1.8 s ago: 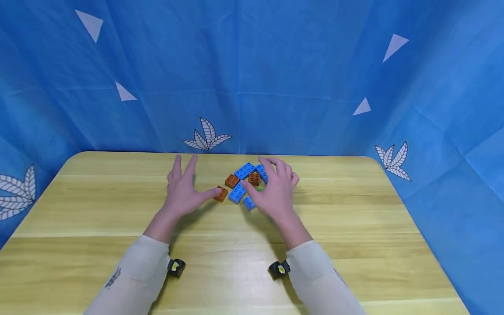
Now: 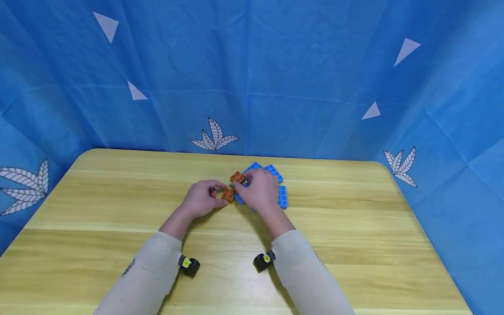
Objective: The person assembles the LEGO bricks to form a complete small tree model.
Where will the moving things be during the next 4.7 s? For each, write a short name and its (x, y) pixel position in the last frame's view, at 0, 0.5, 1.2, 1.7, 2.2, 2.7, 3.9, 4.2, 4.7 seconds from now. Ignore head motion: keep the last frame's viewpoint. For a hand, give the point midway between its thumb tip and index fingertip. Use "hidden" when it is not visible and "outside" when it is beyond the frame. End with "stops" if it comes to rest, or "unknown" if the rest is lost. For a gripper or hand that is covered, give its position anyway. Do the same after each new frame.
brown square brick: (228, 195) (225, 193) (220, 189) (225, 195) (230, 204) (232, 206) (236, 206) stops
brown square brick: (237, 179) (234, 198) (233, 209) (234, 206) (236, 212) stops
left hand: (229, 194) (225, 193) (220, 190) (226, 196) (230, 203) (232, 206) (239, 207) stops
right hand: (240, 179) (237, 200) (238, 212) (239, 207) (241, 213) stops

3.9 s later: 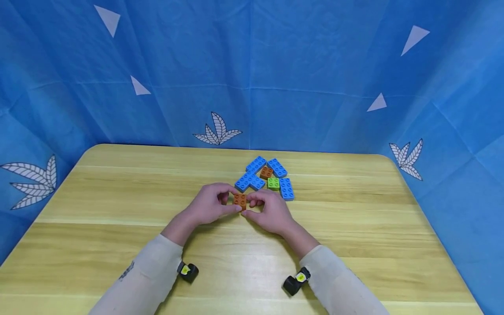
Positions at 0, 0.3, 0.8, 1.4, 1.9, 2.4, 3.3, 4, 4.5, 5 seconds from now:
brown square brick: (265, 172) (265, 172) (265, 172) (265, 172) (265, 172) (265, 172) (265, 172) (268, 174) (265, 173) (255, 183)
right hand: (246, 206) (246, 207) (246, 207) (247, 204) (247, 204) (251, 203) (266, 170) (270, 173) (267, 174) (258, 185)

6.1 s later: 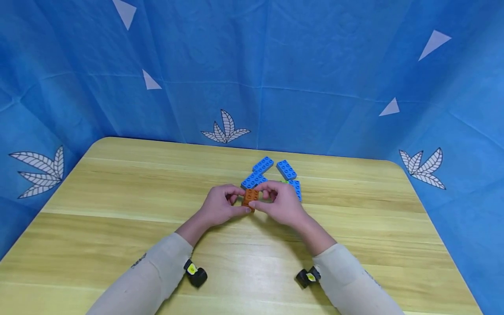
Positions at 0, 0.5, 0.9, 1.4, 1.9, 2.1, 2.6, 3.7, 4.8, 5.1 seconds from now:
brown square brick: (248, 203) (248, 203) (248, 203) (248, 203) (251, 204) (255, 205) (259, 204) stops
brown square brick: (251, 196) (250, 196) (250, 196) (250, 197) (253, 197) (258, 197) (261, 196) stops
long blue brick: (251, 180) (251, 180) (251, 180) (251, 180) (251, 180) (251, 180) (251, 180) (248, 181) (247, 190) (248, 191)
left hand: (251, 202) (251, 202) (252, 202) (252, 203) (254, 203) (251, 202) (247, 189) (246, 185) (241, 191) (242, 190)
right hand: (253, 197) (252, 197) (252, 197) (252, 198) (256, 198) (260, 198) stops

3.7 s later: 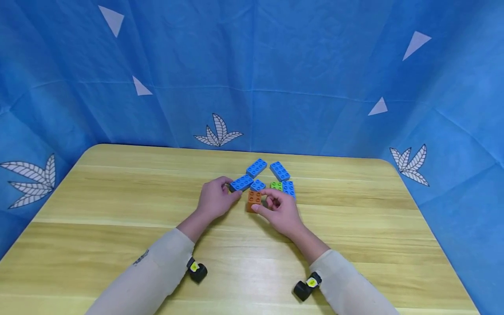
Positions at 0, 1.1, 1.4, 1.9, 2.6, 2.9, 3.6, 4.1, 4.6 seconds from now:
long blue brick: (241, 183) (240, 192) stops
right hand: (257, 199) (257, 199) (257, 199) (257, 197) (253, 193) (254, 194) (254, 193) (257, 193) (284, 191)

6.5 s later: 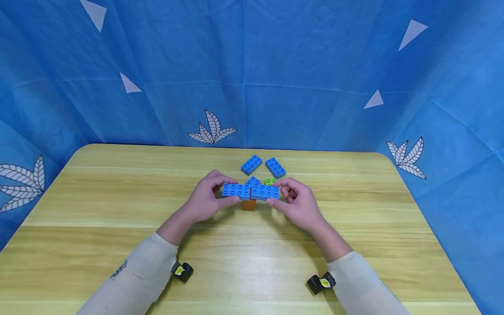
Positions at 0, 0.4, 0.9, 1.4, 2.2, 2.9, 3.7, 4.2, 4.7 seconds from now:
long blue brick: (251, 164) (251, 164) (251, 164) (251, 164) (251, 164) (251, 164) (251, 163) (247, 164) (238, 165)
left hand: (241, 191) (245, 187) (255, 188) (255, 189) (256, 190) (239, 169) (250, 169) (242, 167) (232, 167)

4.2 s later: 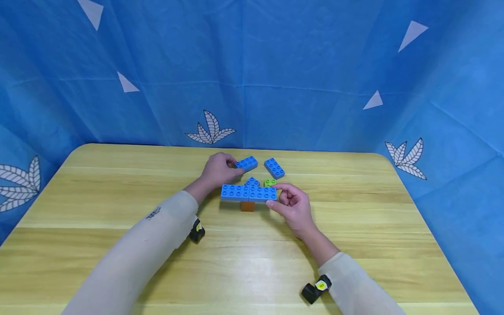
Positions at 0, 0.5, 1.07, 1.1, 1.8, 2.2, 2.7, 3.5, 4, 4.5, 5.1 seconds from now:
long blue brick: (246, 164) (237, 166) (237, 174) (237, 174) (241, 187) stops
left hand: (241, 168) (231, 167) (229, 176) (229, 177) (233, 186) stops
right hand: (272, 194) (272, 195) (272, 194) (272, 194) (272, 194) (271, 195) (272, 192) (255, 188) stops

